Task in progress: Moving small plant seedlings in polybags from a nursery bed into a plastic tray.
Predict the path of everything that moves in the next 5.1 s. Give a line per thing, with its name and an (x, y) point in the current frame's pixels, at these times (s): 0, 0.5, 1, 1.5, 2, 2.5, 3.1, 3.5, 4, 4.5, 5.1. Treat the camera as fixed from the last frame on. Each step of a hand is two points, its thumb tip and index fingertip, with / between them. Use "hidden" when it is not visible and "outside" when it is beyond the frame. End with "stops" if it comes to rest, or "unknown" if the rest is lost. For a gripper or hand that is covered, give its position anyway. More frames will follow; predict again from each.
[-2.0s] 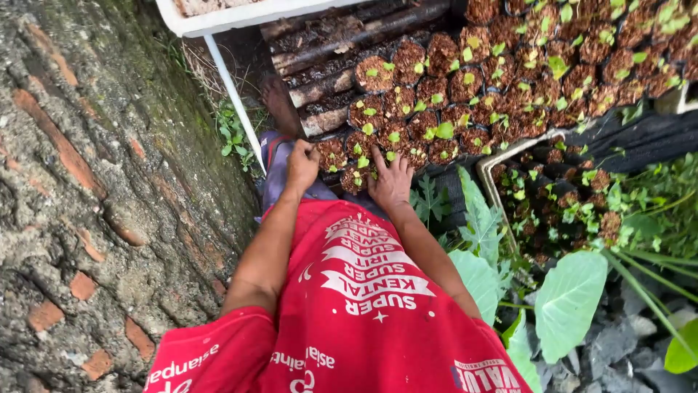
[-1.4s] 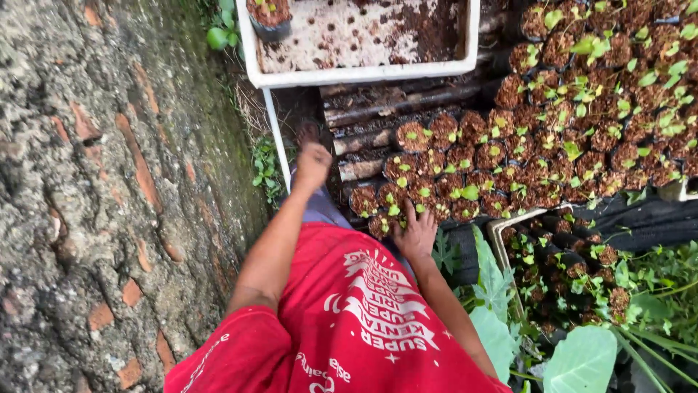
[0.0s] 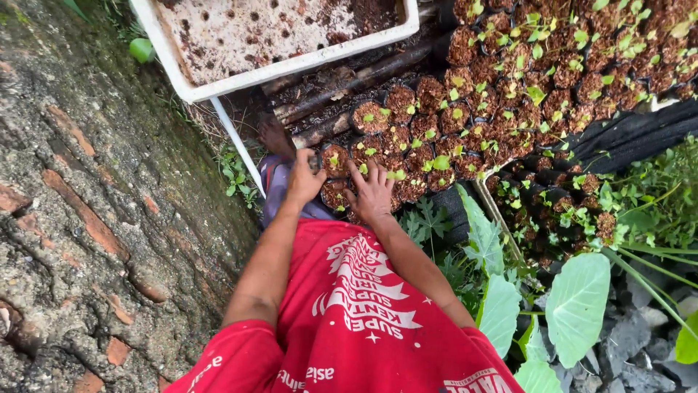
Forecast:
seedling in black polybag: outside outside outside (317, 107) (345, 130) stops
seedling in black polybag: hidden outside outside outside outside outside (255, 40) (306, 147) (309, 149) (309, 143) (309, 143)
left hand: (326, 174)/(315, 156) (220, 51)/(223, 57) (162, 16)/(162, 19) (296, 123)/(298, 114) (330, 138)/(329, 126) outside (240, 65)/(237, 70) (300, 156)/(294, 159) (298, 158)/(293, 157) (238, 229)/(232, 232) (241, 85)/(233, 81)
right hand: (346, 191)/(351, 160) (347, 192)/(354, 165) (350, 194)/(357, 168) (347, 191)/(353, 165) (345, 191)/(353, 164) (345, 190)/(354, 165) (342, 190)/(354, 162) (344, 185)/(330, 147) (335, 189)/(326, 152) (437, 214)/(438, 216) (424, 258)/(426, 262)

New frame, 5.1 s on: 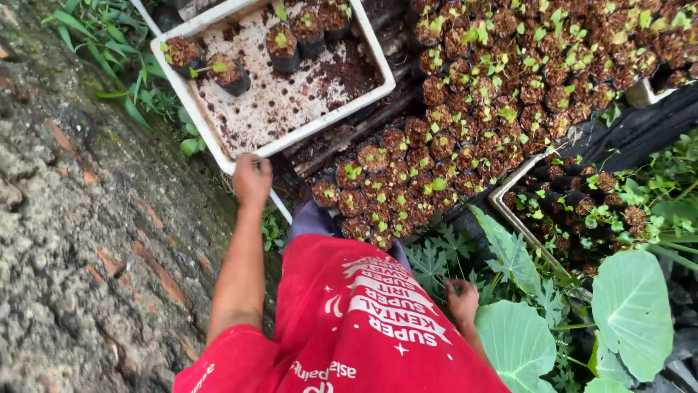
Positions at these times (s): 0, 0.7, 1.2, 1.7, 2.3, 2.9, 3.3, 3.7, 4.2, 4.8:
seedling in black polybag: (430, 61) (430, 61) (430, 61) (430, 61) (430, 61) (430, 61) (409, 66) (430, 140) (432, 189) (419, 200)
left hand: (265, 161)/(259, 159) (292, 128)/(300, 105) (400, 96)/(411, 90) (375, 124)/(379, 113) (295, 142)/(297, 142) (414, 80)/(404, 91) (393, 80)/(392, 81) (398, 96)/(407, 98) (406, 77)/(424, 76) (322, 152)/(323, 147)
right hand: (447, 281)/(451, 285) (408, 326)/(415, 328) (427, 330)/(431, 330) unknown

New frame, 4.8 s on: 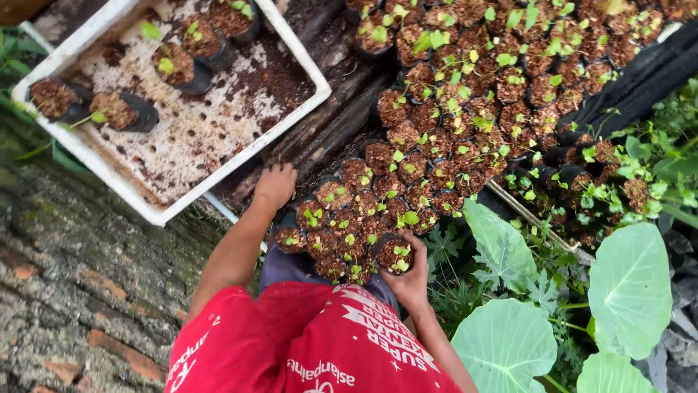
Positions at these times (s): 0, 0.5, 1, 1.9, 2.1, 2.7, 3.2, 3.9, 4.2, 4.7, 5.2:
seedling in black polybag: (394, 254) (351, 238) (357, 163) (389, 72) stops
seedling in black polybag: (179, 68) (179, 68) (179, 68) (179, 68) (179, 68) (183, 77) (366, 129) (377, 127) stops
seedling in black polybag: (207, 42) (207, 42) (207, 42) (207, 42) (207, 42) (207, 42) (207, 42) (207, 42) (207, 42) (205, 37) (350, 146)
left hand: (287, 184)/(287, 176) (288, 246)/(280, 223) (353, 165)/(345, 138) (385, 78)/(360, 72) (299, 114)/(295, 108) (180, 71)/(163, 61) (370, 146)/(363, 106) (381, 143)/(358, 121) (325, 119)/(323, 112) (234, 54)/(185, 32) (347, 168)/(346, 126)
right hand: (377, 264)/(407, 234) (342, 252)/(361, 213) (368, 235)/(407, 193) (435, 296)/(457, 279) (428, 281)/(442, 266) (396, 276)/(405, 264) (407, 267)/(416, 254) (421, 279)/(430, 267) (429, 279)/(437, 267) (417, 294)/(427, 282) (424, 283)/(433, 271)

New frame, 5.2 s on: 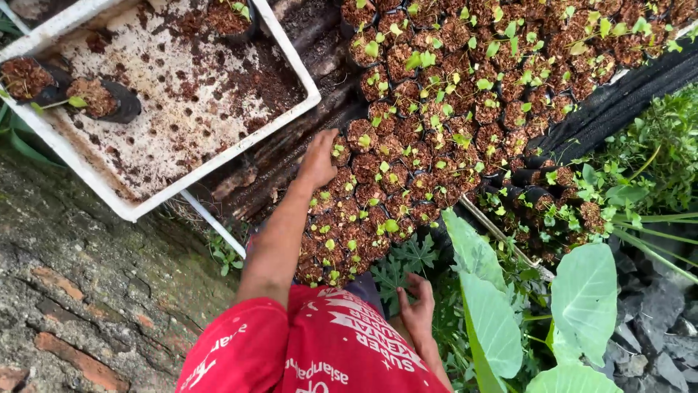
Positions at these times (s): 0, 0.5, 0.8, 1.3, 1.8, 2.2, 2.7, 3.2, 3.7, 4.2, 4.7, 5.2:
seedling in black polybag: (232, 19) (232, 19) (232, 19) (254, 58) (310, 167) (311, 162) (314, 167) stops
seedling in black polybag: (103, 99) (103, 99) (103, 99) (103, 99) (103, 99) (103, 99) (103, 99) (153, 139) (289, 192) stops
seedling in black polybag: (32, 81) (32, 81) (32, 81) (32, 81) (32, 81) (32, 81) (32, 81) (32, 81) (32, 81) (37, 77) (41, 73) (136, 173)
left hand: (332, 171)/(334, 131) (336, 160)/(321, 142) (247, 45)/(206, 25) (268, 75)/(234, 31) (315, 181)/(299, 144) (315, 174)/(294, 158) (145, 118)/(88, 122) (181, 145)/(131, 123) (296, 202)/(278, 173) (182, 173)/(172, 163) (64, 82)/(79, 101) (141, 187)/(149, 184)
right hand: (399, 289)/(409, 278) (399, 290)/(408, 278) (396, 297)/(407, 285) (389, 295)/(400, 284) (400, 285)/(410, 271) (404, 284)/(412, 271) (390, 293)/(401, 278) (372, 305)/(385, 289) (397, 291)/(408, 275) (397, 288)/(406, 273) (389, 314)/(403, 304) (388, 308)/(401, 296)

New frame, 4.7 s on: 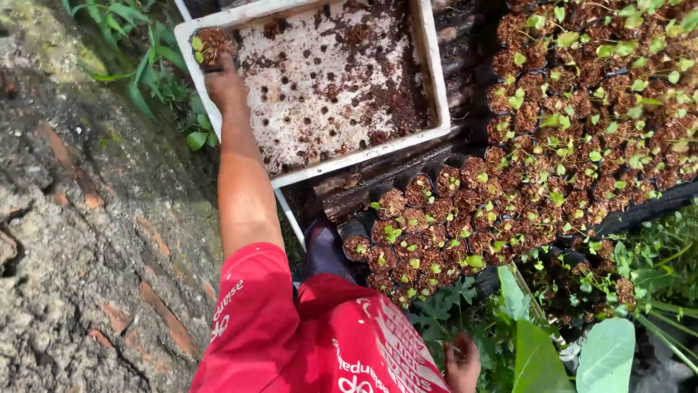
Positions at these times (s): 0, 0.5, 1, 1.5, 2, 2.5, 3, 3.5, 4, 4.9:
white foam tray: (316, 85) (316, 85) (316, 85) (316, 85) (320, 85) (358, 159) (550, 227) (483, 263) (464, 200) outside
seedling in black polybag: (214, 49) (297, 166) (360, 215) (365, 226) (415, 263) stops
left hand: (218, 59)/(222, 78) (278, 174)/(280, 171) (344, 213)/(336, 213) (335, 217)/(329, 217) (269, 184)/(267, 179) (296, 259)/(292, 250) (465, 345)/(469, 332) (354, 298)/(357, 290) (260, 280)/(254, 263) outside
right hand: (446, 341)/(458, 334) (446, 335)/(458, 326) (459, 340)/(471, 330) (463, 342)/(474, 331) (454, 343)/(467, 335) (447, 321)/(458, 301) (510, 304)/(497, 288) (472, 307)/(486, 319) (454, 232)/(483, 236) outside

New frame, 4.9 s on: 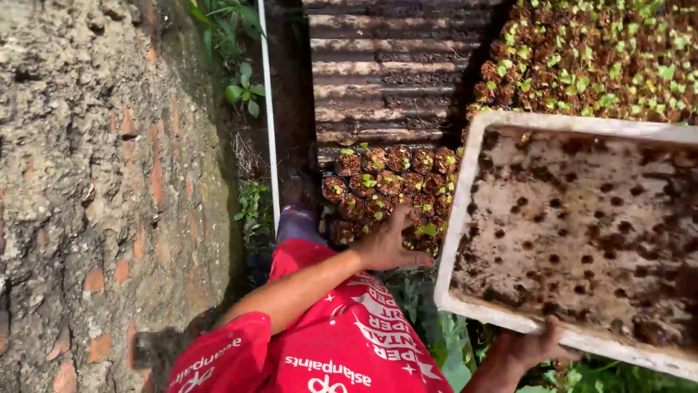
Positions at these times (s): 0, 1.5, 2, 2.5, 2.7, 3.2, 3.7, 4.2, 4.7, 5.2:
white foam tray: (583, 238) (285, 59) hidden hidden hidden hidden hidden hidden hidden hidden
muddy polybag with thin seedling: hidden hidden hidden hidden hidden hidden (330, 89) (326, 85) (277, 83) (341, 102)
left hand: (426, 261)/(410, 214) (270, 95)/(247, 91) (319, 140)/(316, 139) (281, 238)/(269, 220) (277, 191)/(275, 183) (310, 116)/(308, 117) (335, 91)/(330, 94) (328, 92)/(327, 96) (277, 94)/(271, 91) (346, 111)/(338, 73)

